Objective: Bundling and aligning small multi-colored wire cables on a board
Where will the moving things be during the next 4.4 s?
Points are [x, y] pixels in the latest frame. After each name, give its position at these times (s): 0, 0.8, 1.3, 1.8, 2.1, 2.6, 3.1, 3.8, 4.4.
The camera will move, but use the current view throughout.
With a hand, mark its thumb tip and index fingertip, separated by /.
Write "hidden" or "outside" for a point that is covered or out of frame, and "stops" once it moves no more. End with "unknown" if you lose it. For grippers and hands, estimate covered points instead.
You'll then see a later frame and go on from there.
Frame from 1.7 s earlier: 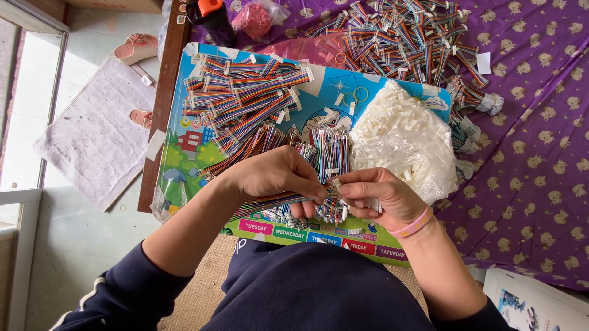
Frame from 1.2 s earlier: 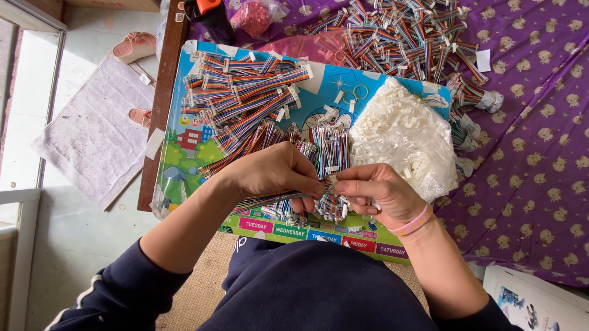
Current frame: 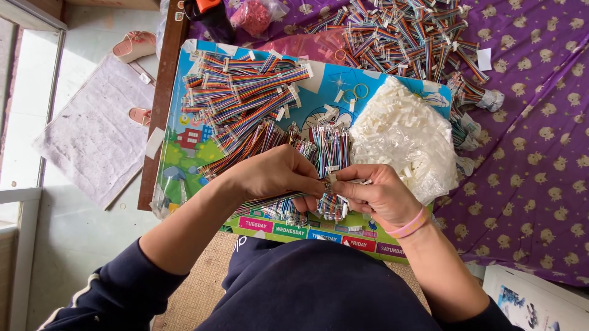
multi-colored ribbon wire cable: [278, 199] [278, 202] [278, 204] [281, 204] [286, 201] [281, 204] [284, 193] [287, 190] [284, 179]
left hand: [324, 193]/[320, 198] [321, 202]/[319, 204] [323, 197]/[317, 205] [323, 197]/[317, 206] [326, 190]/[319, 205] [316, 193]/[311, 211] [313, 168]/[312, 183] [318, 177]/[313, 193] [320, 176]/[313, 190]

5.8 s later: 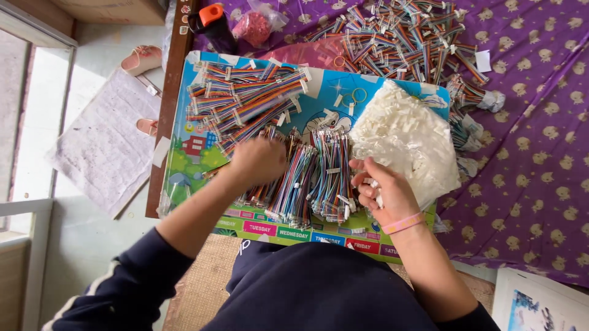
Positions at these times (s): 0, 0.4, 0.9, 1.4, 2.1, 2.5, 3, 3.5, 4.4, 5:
multi-colored ribbon wire cable: hidden hidden [296, 170] [310, 148] [304, 162] [306, 184] [310, 194] [306, 208] [304, 214] [304, 218]
handful of small white connectors: [375, 191] [352, 199] hidden hidden hidden hidden hidden hidden [358, 214] hidden
left hand: [284, 163]/[276, 161] [282, 192]/[270, 195] [312, 173]/[300, 191] [328, 179]/[334, 192] [303, 126]/[312, 133] [322, 144]/[321, 159] [334, 162]/[338, 171] [340, 185]/[339, 198] [336, 190]/[332, 204] [334, 195]/[331, 211]
right hand: [367, 158]/[351, 164] [333, 171]/[323, 174] [306, 206]/[308, 218] [323, 199]/[325, 210] [322, 206]/[321, 214] [328, 198]/[320, 208] [316, 220]/[309, 225] [339, 164]/[330, 171] [337, 168]/[325, 177] [329, 171]/[326, 186]

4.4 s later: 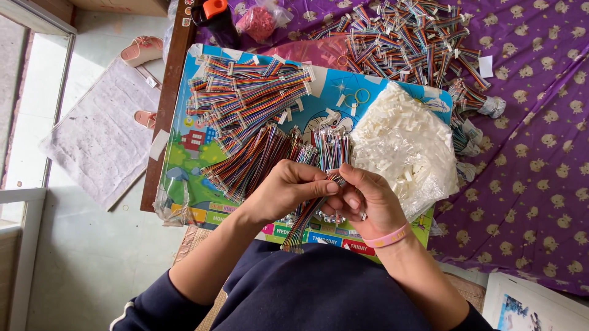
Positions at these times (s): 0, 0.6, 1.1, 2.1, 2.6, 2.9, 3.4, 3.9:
multi-colored ribbon wire cable: [307, 211] [307, 215] [319, 200] [299, 206] [284, 203] stops
left hand: [342, 188]/[337, 201] [339, 193]/[335, 208] [349, 183]/[351, 186] [334, 193]/[337, 202] [327, 204]/[323, 209] stops
right hand: [342, 166]/[329, 174] [333, 169]/[330, 184] [342, 163]/[339, 171] [341, 194]/[335, 185] [347, 198]/[337, 187] stops

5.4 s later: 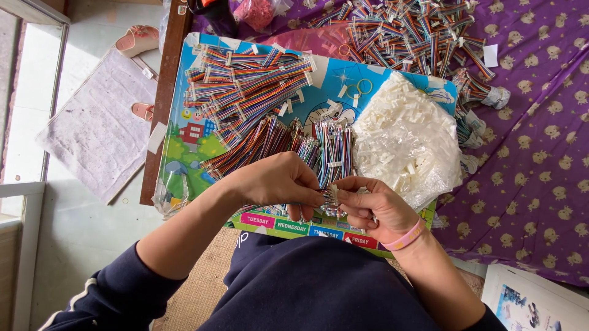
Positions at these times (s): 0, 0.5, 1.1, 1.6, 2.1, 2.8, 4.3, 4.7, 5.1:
multi-colored ribbon wire cable: [283, 201] [287, 201] [291, 201] [290, 198] [285, 197] [288, 165] [294, 173] [290, 177] [270, 76]
handful of small white connectors: [373, 217] [367, 192] [367, 190] [362, 189] [357, 191] hidden hidden hidden [375, 177]
left hand: [323, 203]/[320, 210] [325, 200]/[323, 209] [328, 199]/[324, 211] [326, 191]/[324, 206] [321, 196]/[311, 210] [318, 171]/[313, 175] [322, 182]/[315, 181] [326, 179]/[322, 181] [298, 95]/[296, 72]
right hand: [341, 197]/[333, 190] [335, 195]/[331, 186] [339, 196]/[334, 189] [334, 189]/[332, 183] [325, 193]/[323, 185] [340, 175]/[336, 172] [337, 180]/[335, 174] [334, 176]/[333, 171] [378, 141]/[357, 152]

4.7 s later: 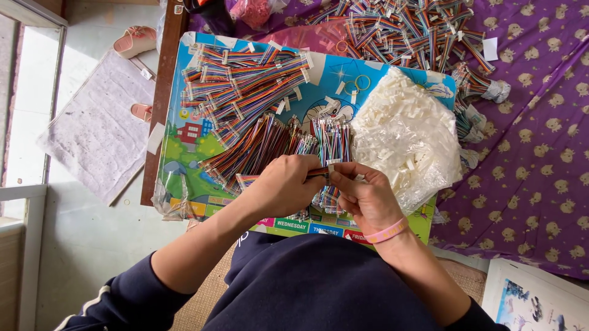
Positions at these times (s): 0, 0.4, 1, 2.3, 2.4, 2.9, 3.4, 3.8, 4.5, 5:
multi-colored ribbon wire cable: [285, 178] [264, 77] [255, 70] stops
multi-colored ribbon wire cable: hidden hidden [292, 158] [315, 134] [309, 132] [305, 155] [305, 195] [307, 198] [308, 202] [309, 192]
left hand: [323, 179]/[319, 181] [293, 95]/[291, 71] [297, 153]/[284, 166] [326, 157]/[331, 169] [326, 158]/[329, 169] [301, 115]/[311, 121] [335, 168]/[335, 177] [337, 174]/[335, 182] [344, 178]/[340, 185] [337, 173]/[337, 182]
right hand: [331, 176]/[330, 170] [375, 140]/[354, 151] [296, 194]/[303, 212] [321, 187]/[324, 194] [321, 192]/[326, 201] [314, 200]/[329, 217] [338, 151]/[331, 156] [340, 149]/[333, 163] [339, 149]/[329, 156] [340, 154]/[332, 162]

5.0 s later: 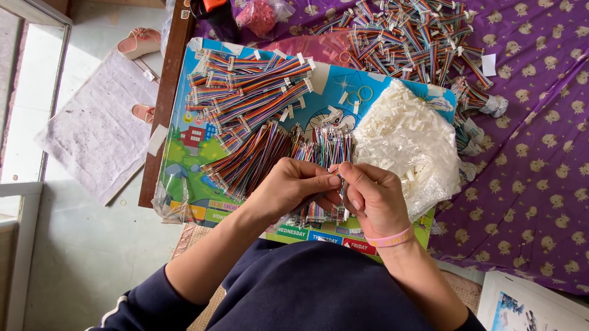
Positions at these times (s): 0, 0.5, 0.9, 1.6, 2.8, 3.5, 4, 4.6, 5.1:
multi-colored ribbon wire cable: [311, 200] [295, 207] [292, 203] [282, 201] [282, 198] [284, 198] [286, 193] [293, 192] [296, 191]
left hand: [340, 182]/[339, 190] [333, 191]/[332, 199] [329, 188]/[329, 197] [324, 196]/[322, 202] [329, 198]/[325, 202] [324, 194]/[319, 211] [331, 191]/[320, 208] [328, 172]/[321, 183] [328, 172]/[325, 182]
right hand: [343, 163]/[334, 171] [345, 177]/[333, 165] [338, 191]/[331, 182] [343, 188]/[331, 181] [338, 191]/[333, 183] [326, 188]/[324, 186] [330, 191]/[329, 185] [339, 189]/[334, 182] [337, 191]/[334, 184]

